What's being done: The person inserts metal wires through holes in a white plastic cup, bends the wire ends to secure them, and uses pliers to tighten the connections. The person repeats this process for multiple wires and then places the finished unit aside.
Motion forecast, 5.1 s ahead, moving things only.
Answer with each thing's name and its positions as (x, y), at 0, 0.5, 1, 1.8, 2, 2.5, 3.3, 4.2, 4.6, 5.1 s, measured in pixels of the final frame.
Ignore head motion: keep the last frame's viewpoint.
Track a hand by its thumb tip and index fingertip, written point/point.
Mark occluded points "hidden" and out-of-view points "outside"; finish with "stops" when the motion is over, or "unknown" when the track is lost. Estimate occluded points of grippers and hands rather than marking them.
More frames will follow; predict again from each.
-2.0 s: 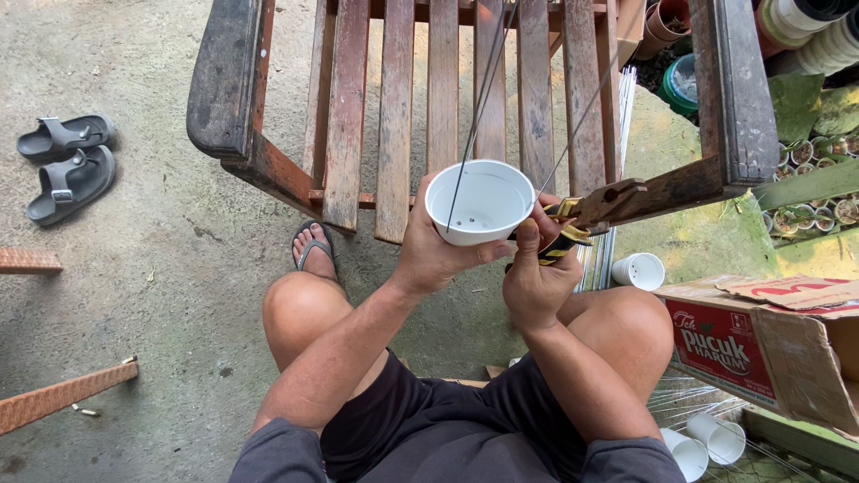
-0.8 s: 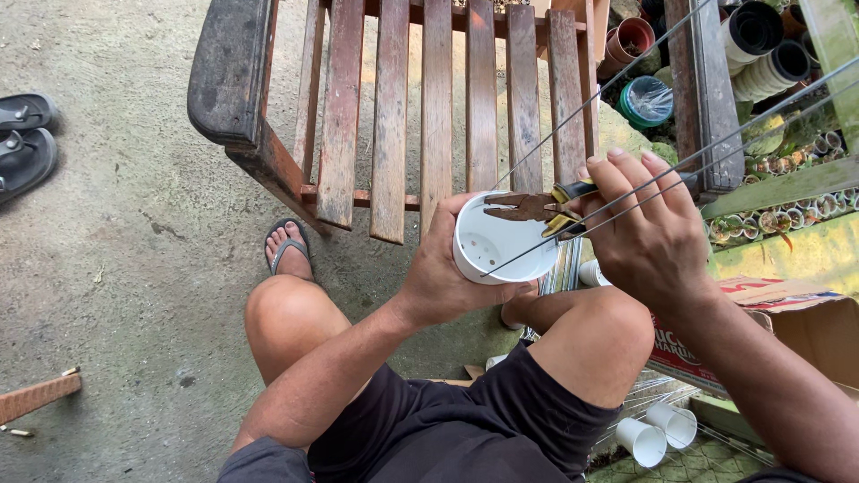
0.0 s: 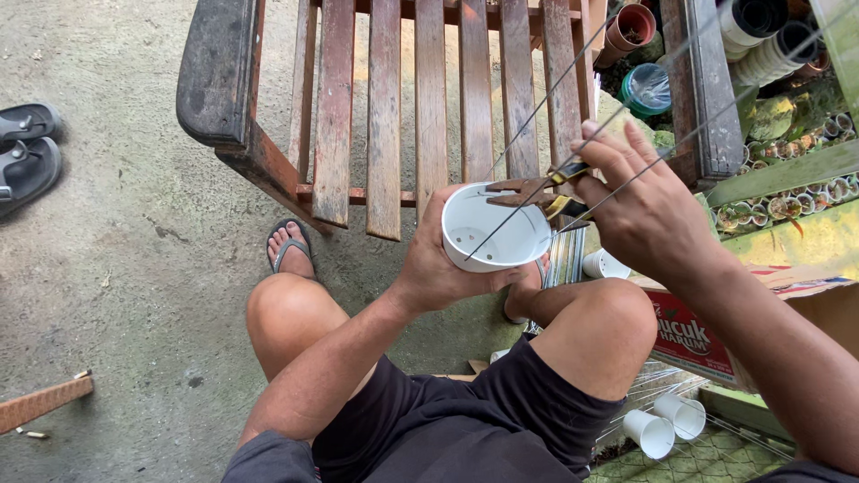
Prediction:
white plastic cup with wire hanger: (495, 228) (485, 234) (486, 239) (484, 241) (483, 240) (482, 239) (483, 241) (485, 241) stops
left hand: (514, 278)/(483, 192) (505, 287)/(475, 199) (504, 294)/(476, 204) (504, 297)/(476, 206) (503, 296)/(475, 205) (503, 293)/(472, 204) (502, 295)/(475, 208) (503, 294)/(478, 212) (504, 297)/(480, 206) (505, 302)/(484, 209)
right hand: (598, 197)/(581, 181) (620, 187)/(630, 181) (612, 174)/(611, 158) (593, 201)/(586, 170) (591, 201)/(586, 169) (587, 197)/(585, 169) (591, 195)/(588, 182) (596, 208)/(594, 200) (608, 192)/(581, 178) (605, 197)/(599, 192)

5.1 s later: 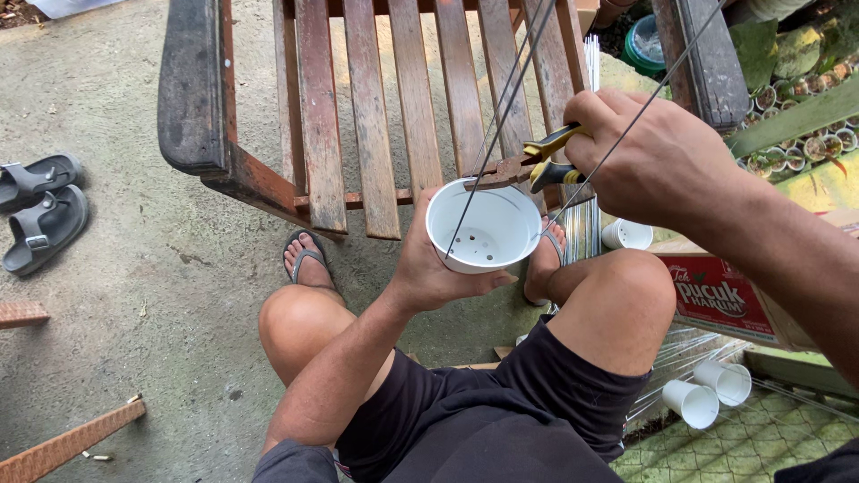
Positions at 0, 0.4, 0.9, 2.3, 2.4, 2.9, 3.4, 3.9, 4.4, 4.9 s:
white plastic cup with wire hanger: (483, 225) (482, 218) (492, 209) (477, 197) (477, 198) (470, 199) (475, 209) (473, 208) (477, 212) (479, 213)
yellow and black pliers: (529, 166) (531, 161) (539, 106) (566, 164) (567, 165) (559, 143) (530, 154) (523, 154) (529, 159) (531, 156)
left hand: (505, 283)/(472, 190) (502, 274)/(456, 176) (493, 253)/(473, 155) (506, 244)/(462, 169) (505, 244)/(463, 171) (493, 253)/(458, 171) (494, 264)/(459, 174) (493, 264)/(460, 175) (496, 268)/(464, 179) (498, 268)/(468, 180)
right hand: (596, 159)/(589, 156) (594, 175)/(562, 158) (531, 142)/(484, 143) (526, 193)/(517, 160) (526, 196)/(516, 161) (563, 173)/(556, 157) (584, 157)/(568, 146) (565, 162)/(562, 147) (577, 163)/(570, 156) (576, 154)/(574, 146)

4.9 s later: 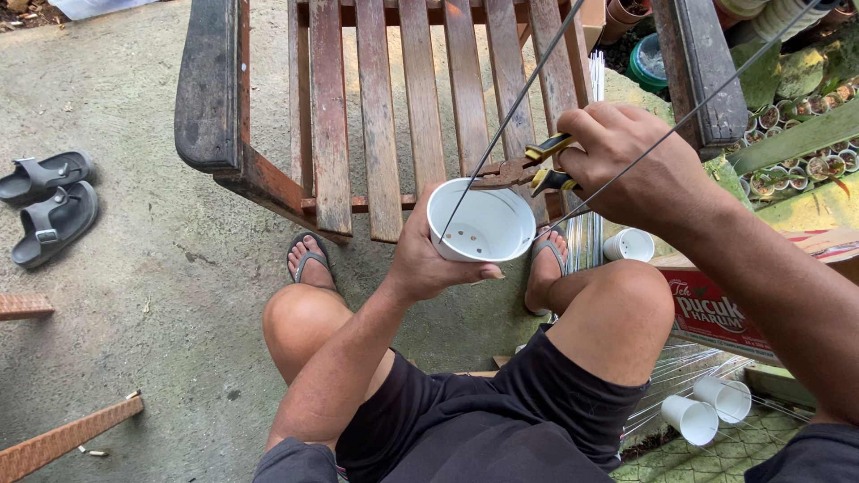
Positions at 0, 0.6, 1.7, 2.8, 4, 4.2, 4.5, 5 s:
white plastic cup with wire hanger: (481, 221) (480, 225) (482, 224) (479, 220) (436, 173) (440, 177) (445, 175) (452, 143)
yellow and black pliers: (533, 169) (533, 176) (531, 170) (530, 171) (516, 161) (512, 155) (510, 152) (556, 191)
left hand: (497, 276)/(470, 189) (495, 281)/(470, 193) (499, 284)/(473, 191) (495, 277)/(469, 188) (461, 207)/(412, 145) (468, 211)/(414, 150) (472, 206)/(405, 142) (482, 189)/(401, 146)
right hand: (576, 168)/(574, 161) (571, 184)/(581, 174) (581, 164)/(585, 164) (562, 184)/(576, 176) (503, 175)/(531, 164) (498, 172)/(528, 154) (496, 173)/(528, 153) (433, 195)/(471, 124)

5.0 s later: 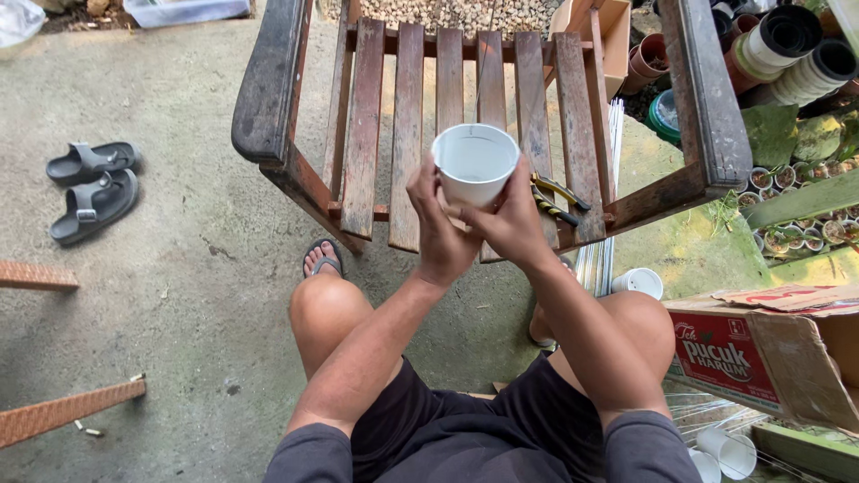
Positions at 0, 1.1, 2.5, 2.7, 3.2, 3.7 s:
white plastic cup with wire hanger: (474, 164) (469, 183) (500, 196) (496, 201) (465, 290) (464, 334)
left hand: (498, 209)/(427, 160) (489, 220)/(442, 156) (495, 230)/(463, 170) (490, 229)/(465, 171) (469, 173)/(445, 105) outside
right hand: (452, 210)/(493, 149) (477, 230)/(503, 171) (492, 238)/(526, 185) (484, 238)/(520, 192) (454, 320)/(486, 288) (444, 336)/(476, 311)

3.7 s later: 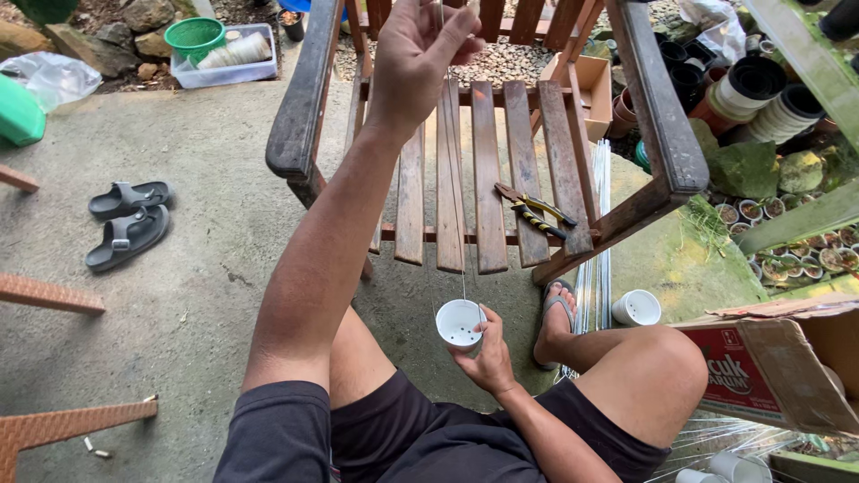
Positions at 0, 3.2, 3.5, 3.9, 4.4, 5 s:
white plastic cup with wire hanger: (460, 326) hidden outside outside outside outside
left hand: (467, 16)/outside (406, 255)/(421, 245) (405, 256)/(418, 249) (423, 255)/(433, 253) (447, 257)/(452, 257) (477, 256)/(478, 258)

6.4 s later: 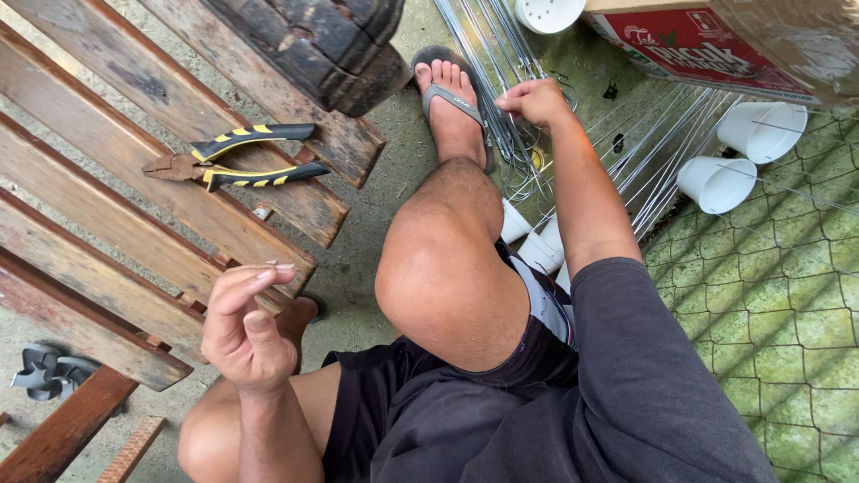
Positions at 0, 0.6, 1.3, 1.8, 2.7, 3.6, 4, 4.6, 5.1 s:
metal wire hanger with hook: (494, 83) (483, 78) outside (420, 52) (113, 383) outside outside outside outside
left hand: (262, 313)/(267, 275) (260, 315)/(262, 276) (154, 221)/(141, 175) (184, 272)/(157, 237) (162, 408)/(141, 359) outside outside outside outside
right hand: (480, 94)/(487, 92) (489, 96)/(479, 91) (651, 4)/outside unknown

